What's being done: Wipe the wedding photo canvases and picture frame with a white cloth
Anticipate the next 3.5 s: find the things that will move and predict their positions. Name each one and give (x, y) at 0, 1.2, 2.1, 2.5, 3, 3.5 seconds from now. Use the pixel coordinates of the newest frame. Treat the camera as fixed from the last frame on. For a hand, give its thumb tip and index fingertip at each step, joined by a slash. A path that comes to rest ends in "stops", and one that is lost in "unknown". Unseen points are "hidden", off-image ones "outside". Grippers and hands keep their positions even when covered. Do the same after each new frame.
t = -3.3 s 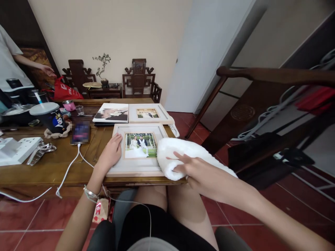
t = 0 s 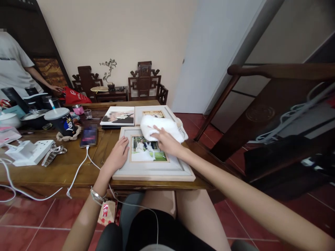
white cloth: (161, 128) (149, 129) (142, 129) (151, 159) (149, 125) (158, 125)
left hand: (129, 147)/(130, 140) (127, 146)/(131, 140) (129, 141)/(125, 129) (130, 143)/(131, 138) stops
right hand: (163, 143)/(147, 139) (149, 142)/(137, 141) (135, 142)/(128, 140) (156, 174)/(141, 179) (151, 136)/(137, 136) (160, 133)/(151, 137)

